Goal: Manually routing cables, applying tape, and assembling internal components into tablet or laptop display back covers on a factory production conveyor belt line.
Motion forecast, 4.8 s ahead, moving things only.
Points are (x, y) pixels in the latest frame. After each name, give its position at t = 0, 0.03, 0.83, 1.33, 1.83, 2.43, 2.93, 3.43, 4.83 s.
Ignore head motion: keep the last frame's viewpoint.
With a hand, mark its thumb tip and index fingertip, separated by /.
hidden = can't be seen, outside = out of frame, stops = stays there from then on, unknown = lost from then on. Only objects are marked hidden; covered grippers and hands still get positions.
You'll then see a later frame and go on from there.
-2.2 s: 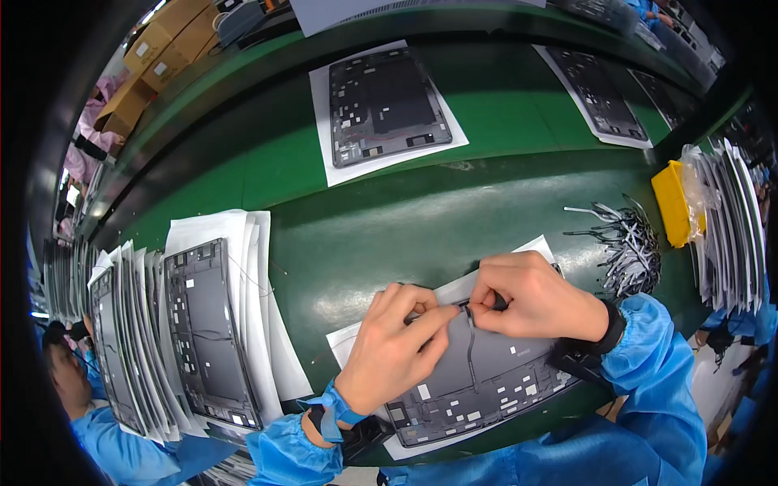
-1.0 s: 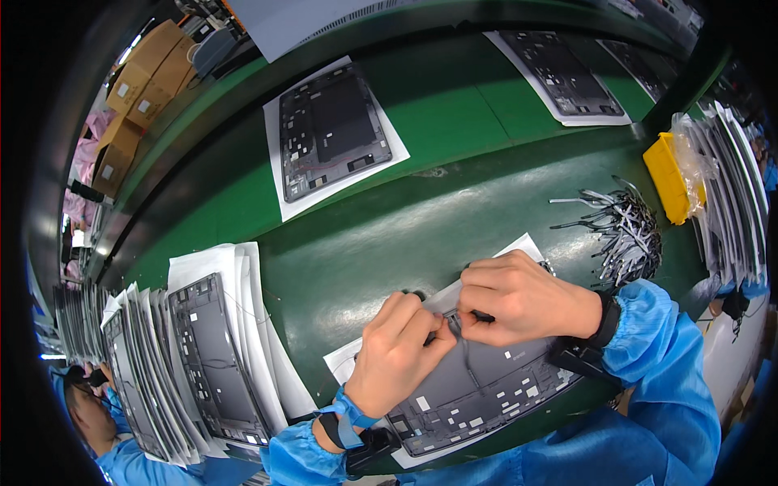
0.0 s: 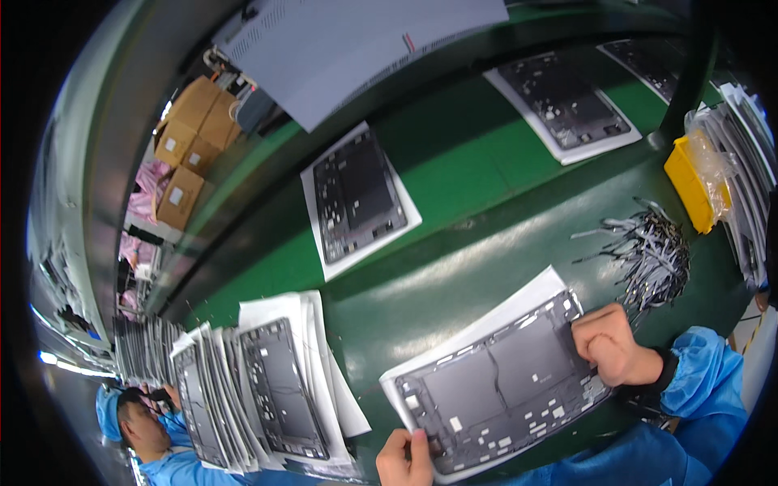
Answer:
dark gray tablet back cover on white sheet: (501, 386) (499, 388) (432, 153) (418, 158) stops
dark gray tablet back cover on white sheet: (356, 197) (356, 197) (356, 197) (340, 198) (317, 215) (357, 280) (497, 337) (527, 332) (607, 330)
thin black flex cable: hidden hidden hidden hidden hidden (656, 220) (652, 201) (621, 266) (557, 329)
left hand: (420, 431)/(423, 445) (417, 432)/(423, 444) (334, 153)/(340, 171) (314, 229)/(306, 244) (265, 232)/(242, 207) (277, 317)/(285, 297) (539, 409)/(524, 384) (470, 308)/(467, 298) (549, 341)/(548, 334)
right hand: (585, 351)/(593, 357) (586, 351)/(595, 358) (553, 365)/(568, 367) (559, 366)/(576, 366) (600, 311)/(609, 313) (661, 227)/(656, 212) (670, 207)/(662, 199) (643, 280)/(635, 276) (564, 324)/(558, 321)

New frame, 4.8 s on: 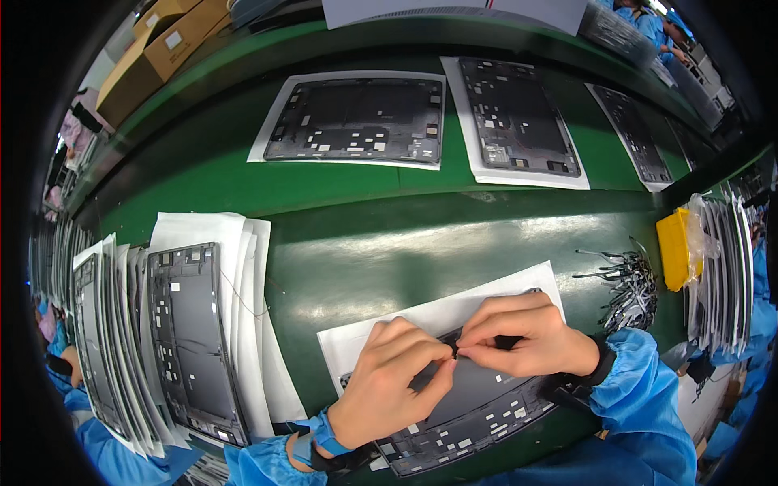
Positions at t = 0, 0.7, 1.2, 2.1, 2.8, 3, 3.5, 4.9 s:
dark gray tablet back cover on white sheet: (459, 389) (459, 389) (459, 389) (459, 389) (459, 389) (459, 389) (459, 389) (536, 330)
dark gray tablet back cover on white sheet: (517, 115) (517, 115) (517, 115) (517, 115) (517, 115) (517, 115) (517, 115) (511, 90)
thin black flex cable: (457, 352) (483, 348) (492, 374) (523, 362) (538, 357) (540, 353) (569, 347) (524, 311)
left hand: (445, 365)/(446, 356) (472, 356)/(474, 346) (462, 337)/(465, 330) (486, 349)/(506, 335) (518, 332)/(521, 328) (522, 321)/(521, 326) (489, 370)/(475, 340) (445, 364)/(453, 350)
right hand: (468, 349)/(463, 344) (491, 350)/(490, 341) (503, 339)/(507, 334) (523, 328)/(533, 324) (541, 317)/(553, 315) (544, 314)/(558, 310) (617, 271)/(620, 260) (552, 111)/(547, 120)

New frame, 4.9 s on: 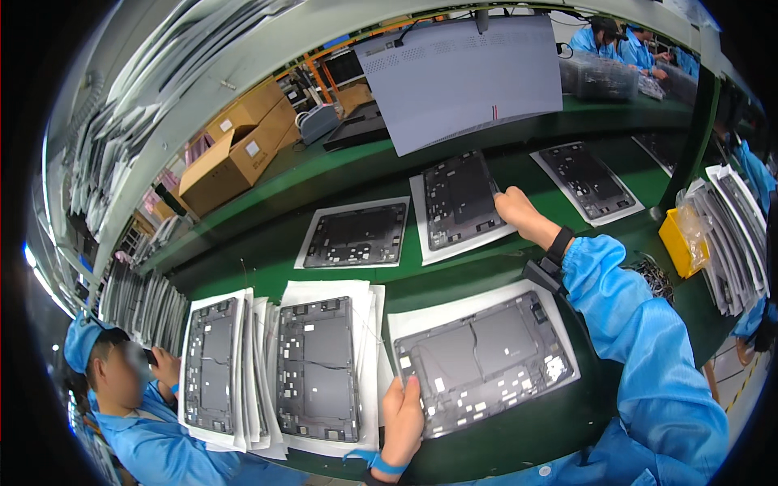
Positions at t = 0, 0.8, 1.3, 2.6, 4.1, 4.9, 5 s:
dark gray tablet back cover on white sheet: (484, 362) (450, 209) (460, 213) stops
dark gray tablet back cover on white sheet: (462, 198) (518, 364) (494, 401) (569, 424) stops
thin black flex cable: (474, 350) (451, 201) stops
thin black flex cable: hidden hidden hidden (632, 273) (576, 359) (590, 355) (592, 354)
left hand: (411, 378)/(422, 373) (396, 221)/(389, 220) (486, 355)/(491, 337) (511, 353)/(515, 347) (560, 350)/(564, 339) (565, 345)/(575, 333) (567, 345)/(577, 332)
right hand: (495, 202)/(497, 209) (610, 329)/(601, 327) (598, 304)/(595, 297) (648, 282)/(645, 276) (583, 342)/(582, 334) (599, 334)/(605, 329) (600, 333)/(606, 327)

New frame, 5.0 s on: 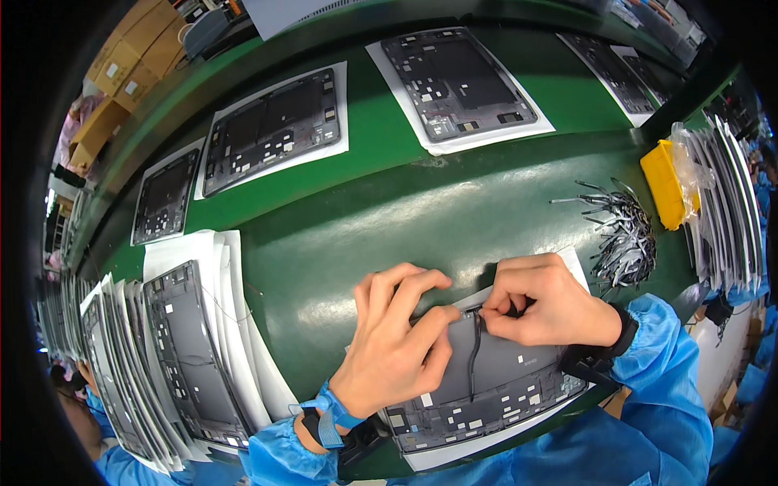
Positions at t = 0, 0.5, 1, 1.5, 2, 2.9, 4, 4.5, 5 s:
dark gray tablet back cover on white sheet: (477, 368) (477, 368) (477, 368) (477, 368) (477, 368) (496, 342) (528, 91) (473, 81) (457, 87)
dark gray tablet back cover on white sheet: (456, 84) (456, 84) (456, 84) (456, 84) (456, 84) (456, 84) (454, 79) (508, 78) (534, 305)
thin black flex cable: (474, 355) (482, 348) (491, 348) (490, 346) (497, 347) (513, 329) (527, 84) (470, 73) (452, 79)
left hand: (433, 334)/(450, 318) (449, 334)/(478, 312) (471, 337)/(491, 310) (492, 308)/(500, 292) (505, 299)/(508, 297) (472, 414)/(444, 361) (401, 117)/(388, 129) (398, 190)/(357, 134) (595, 397)/(591, 370)
right hand: (492, 318)/(502, 311) (508, 306)/(509, 296) (517, 302)/(522, 294) (521, 297)/(531, 289) (536, 292)/(546, 285) (624, 292)/(621, 288) (592, 67)/(588, 79) (556, 46)/(548, 58) (551, 55)/(555, 53)

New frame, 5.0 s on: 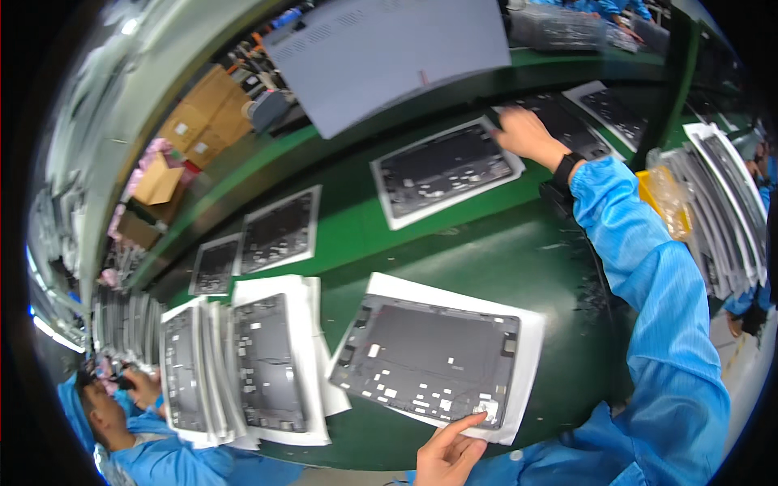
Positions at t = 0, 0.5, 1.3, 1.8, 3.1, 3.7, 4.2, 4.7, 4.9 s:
dark gray tablet back cover on white sheet: (444, 168) (377, 196) stops
dark gray tablet back cover on white sheet: (428, 361) (488, 361) (507, 381) stops
thin black flex cable: (440, 160) (369, 189) stops
thin black flex cable: hidden hidden hidden (615, 241) (484, 355) (490, 365) (480, 381) (474, 358) (475, 375)
left hand: (478, 440)/(479, 417) (435, 343)/(441, 328) (432, 346)/(433, 334) (438, 351)/(440, 340) (449, 350)/(446, 351) (411, 333)/(417, 343) (467, 357)/(461, 350) (470, 366)/(461, 363) (463, 355)/(461, 347)
right hand: (491, 132)/(499, 125) (711, 349)/(688, 315) (661, 362)/(648, 340) (625, 250)/(623, 236) (506, 359)/(498, 359) (482, 334)/(470, 331) (485, 350)/(472, 345) (488, 358)/(483, 354) (493, 348)/(497, 344)

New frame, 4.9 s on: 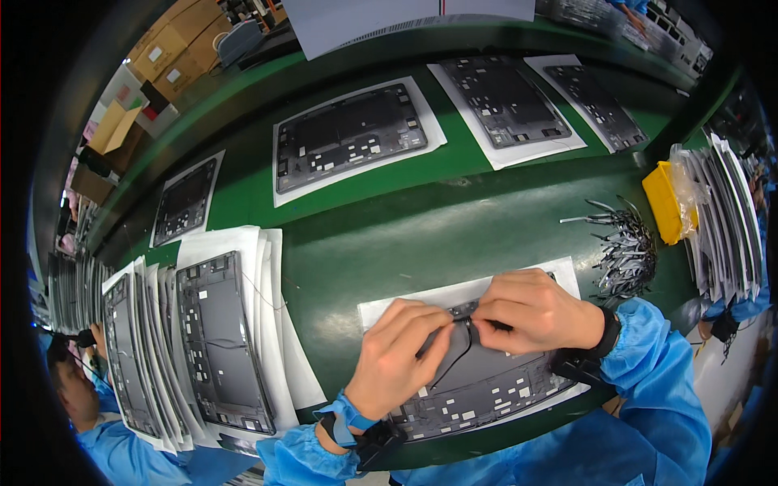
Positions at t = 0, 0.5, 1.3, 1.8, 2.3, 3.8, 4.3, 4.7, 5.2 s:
dark gray tablet back cover on white sheet: (477, 362) (477, 362) (477, 362) (477, 362) (477, 362) (477, 362) (477, 362) (542, 336) (619, 115)
thin black flex cable: (461, 355) (460, 345) (497, 340) (502, 337) (520, 334) (548, 324) (555, 318) (563, 317) (610, 105)
left hand: (445, 331)/(445, 321) (444, 326)/(455, 313) (462, 328)/(478, 304) (473, 324)/(486, 301) (494, 302)/(495, 291) (525, 292)/(526, 287) (540, 281)/(536, 280) (554, 278)/(551, 275) (515, 239)/(516, 235)
right hand: (481, 324)/(488, 319) (489, 311)/(499, 309) (500, 305)/(509, 300) (510, 299)/(512, 293) (518, 299)/(527, 290) (548, 288)/(557, 278) (622, 277)/(627, 272) (629, 284)/(633, 285) (646, 80)/(645, 83)

